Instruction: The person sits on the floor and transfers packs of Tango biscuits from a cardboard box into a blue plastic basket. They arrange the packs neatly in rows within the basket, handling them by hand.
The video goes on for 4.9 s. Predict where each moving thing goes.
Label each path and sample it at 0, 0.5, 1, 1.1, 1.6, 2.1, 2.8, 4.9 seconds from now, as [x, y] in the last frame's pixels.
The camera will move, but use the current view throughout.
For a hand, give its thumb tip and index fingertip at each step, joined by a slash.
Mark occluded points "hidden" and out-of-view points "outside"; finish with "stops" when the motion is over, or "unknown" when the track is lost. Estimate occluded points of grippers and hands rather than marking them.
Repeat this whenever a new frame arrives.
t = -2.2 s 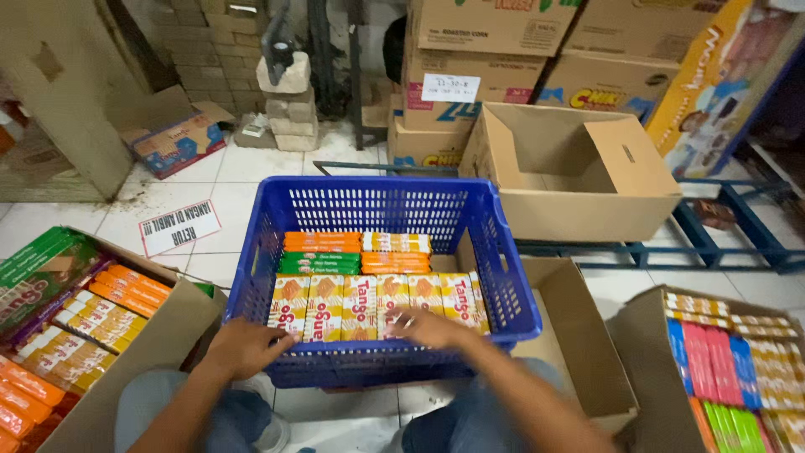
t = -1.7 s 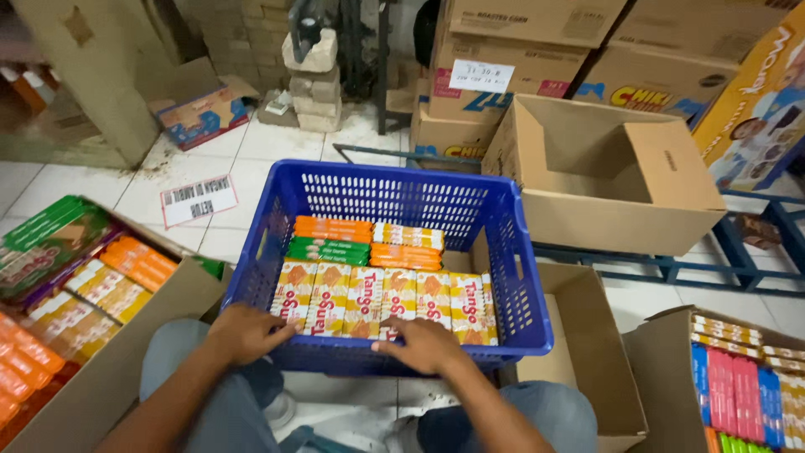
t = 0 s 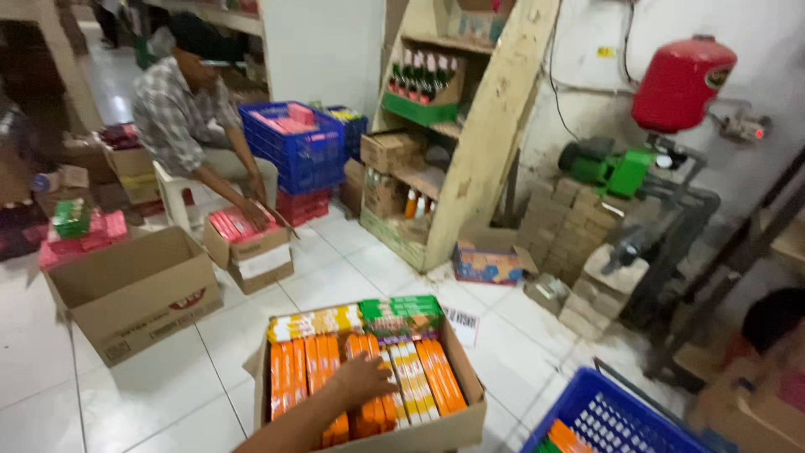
orange Tango wafer pack bunch: [369, 375] [374, 369] outside outside outside outside outside outside
left hand: [364, 401]/[398, 389] [362, 386]/[396, 379] outside/[541, 419] outside/[587, 437] outside outside/[527, 438] outside/[523, 437] [308, 400]/[329, 378]

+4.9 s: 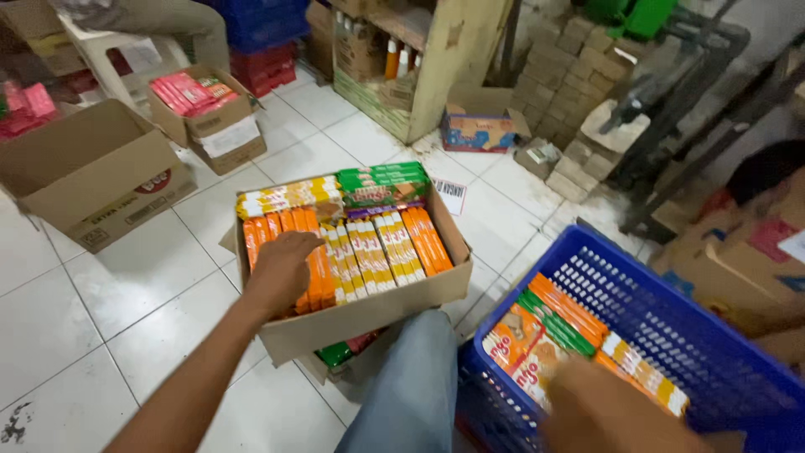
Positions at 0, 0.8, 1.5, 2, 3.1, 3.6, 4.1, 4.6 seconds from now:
orange Tango wafer pack bunch: [301, 239] [312, 253] [454, 251] [649, 375] [551, 377] [549, 377] [541, 376] [555, 379]
left hand: [303, 268]/[322, 245] [304, 268]/[342, 260] [460, 276]/[456, 218] [673, 328]/[628, 309] [538, 348]/[537, 330] [524, 361]/[532, 343] [501, 403]/[525, 357] [561, 359]/[569, 343]
right hand: [469, 421]/[473, 446] [471, 338]/[473, 327] [525, 365]/[521, 348] [677, 370]/[678, 358] [546, 386]/[569, 386] [563, 390]/[574, 385] [550, 400]/[561, 382] [573, 382]/[573, 388]

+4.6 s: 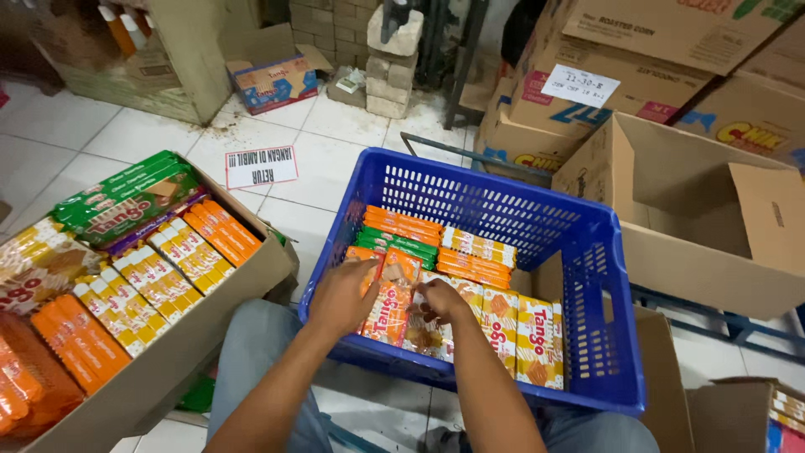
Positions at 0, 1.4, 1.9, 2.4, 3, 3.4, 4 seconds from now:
orange Tango wafer pack bunch: [10, 384] [10, 384] outside outside [357, 261] [456, 284] [434, 312]
left hand: [378, 281]/[381, 262] [46, 358]/outside outside outside [368, 305]/[319, 251] [437, 342]/[431, 297] [431, 340]/[425, 324]
right hand: [417, 287]/[425, 289] [178, 377]/[163, 341] [200, 369]/[203, 338] [227, 395]/[217, 355] [376, 299]/[390, 264] [455, 266]/[480, 267] [444, 305]/[444, 308]

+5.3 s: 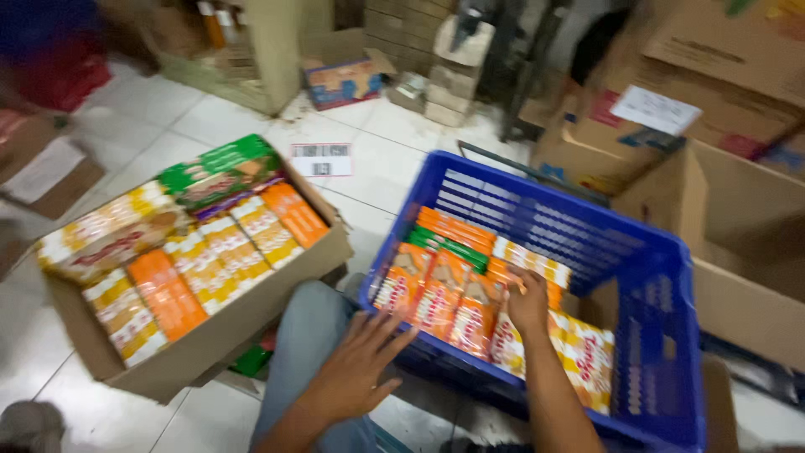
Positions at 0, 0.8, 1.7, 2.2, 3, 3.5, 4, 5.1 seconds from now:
yellow-white Tango wafer pack bunch: [107, 233] [107, 233] [110, 232] [82, 230] [508, 277] [537, 311] [517, 331] [511, 333]
left hand: [400, 389]/[418, 331] [150, 324]/[152, 306] [118, 252]/[91, 219] [91, 230]/[49, 224] [530, 288]/[500, 270] [519, 353]/[500, 335] [512, 360]/[488, 341] [329, 385]/[333, 342]
right hand: [512, 283]/[509, 267] [239, 386]/[236, 365] [258, 332]/[262, 317] [258, 343]/[258, 330] [536, 282]/[530, 274] [539, 300]/[539, 303] [520, 342]/[527, 333] [545, 290]/[537, 292]

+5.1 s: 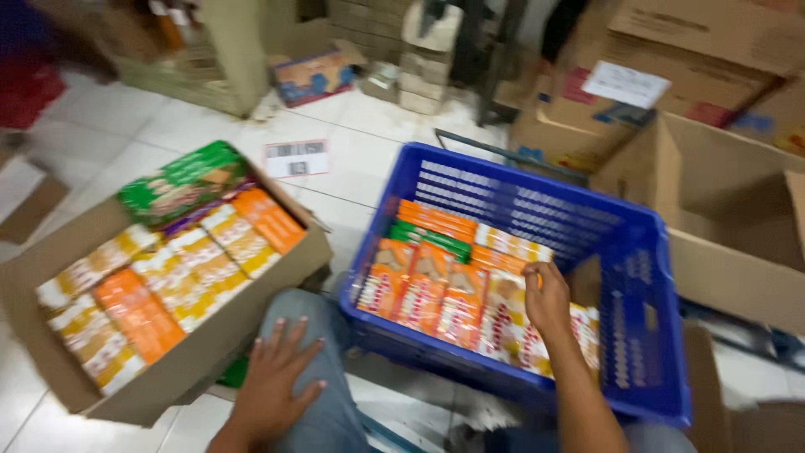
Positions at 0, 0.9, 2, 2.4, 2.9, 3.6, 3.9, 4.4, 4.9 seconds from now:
green Tango wafer pack bunch: [182, 184] [195, 182] [294, 190] [511, 262] [534, 327] [533, 329] [535, 329] [539, 330] [537, 318]
left hand: [323, 386]/[323, 343] [180, 212]/[150, 166] [275, 204]/[246, 193] [506, 290]/[482, 258] [522, 359]/[511, 319] [521, 356]/[509, 322] [521, 355]/[507, 322] [526, 340]/[532, 322] [223, 265]/[228, 259]
right hand: [531, 272]/[523, 274] [218, 310]/[217, 279] [320, 279]/[327, 246] [528, 250]/[547, 243] [546, 317]/[567, 316] [541, 330]/[568, 313] [543, 325]/[569, 308] [553, 295]/[580, 289] [296, 254]/[288, 241]

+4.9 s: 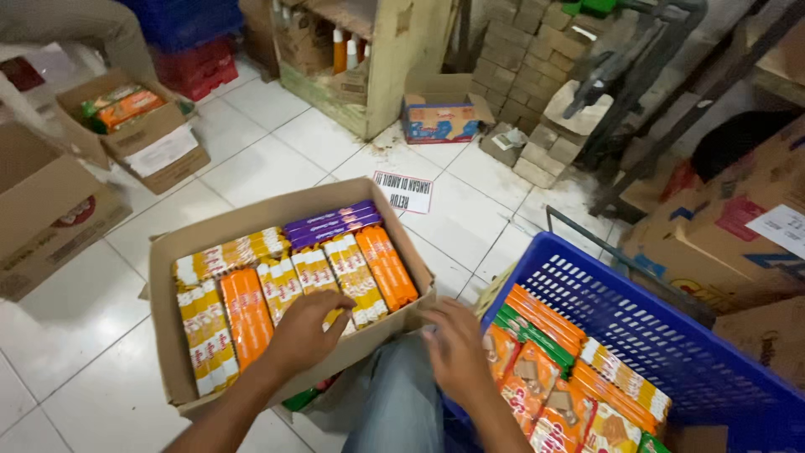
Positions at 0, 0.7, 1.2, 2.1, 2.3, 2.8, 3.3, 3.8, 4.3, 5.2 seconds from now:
orange Tango wafer pack bunch: [386, 267] [384, 260] [395, 270] [750, 438] outside outside outside outside outside outside
left hand: [349, 314]/[353, 308] [385, 280]/[407, 272] [386, 265]/[406, 249] outside/[723, 397] outside outside outside outside outside [335, 317]/[346, 301]
right hand: [425, 332]/[420, 314] [384, 310]/[380, 299] [415, 303]/[407, 297] outside outside outside outside outside outside [388, 343]/[376, 316]

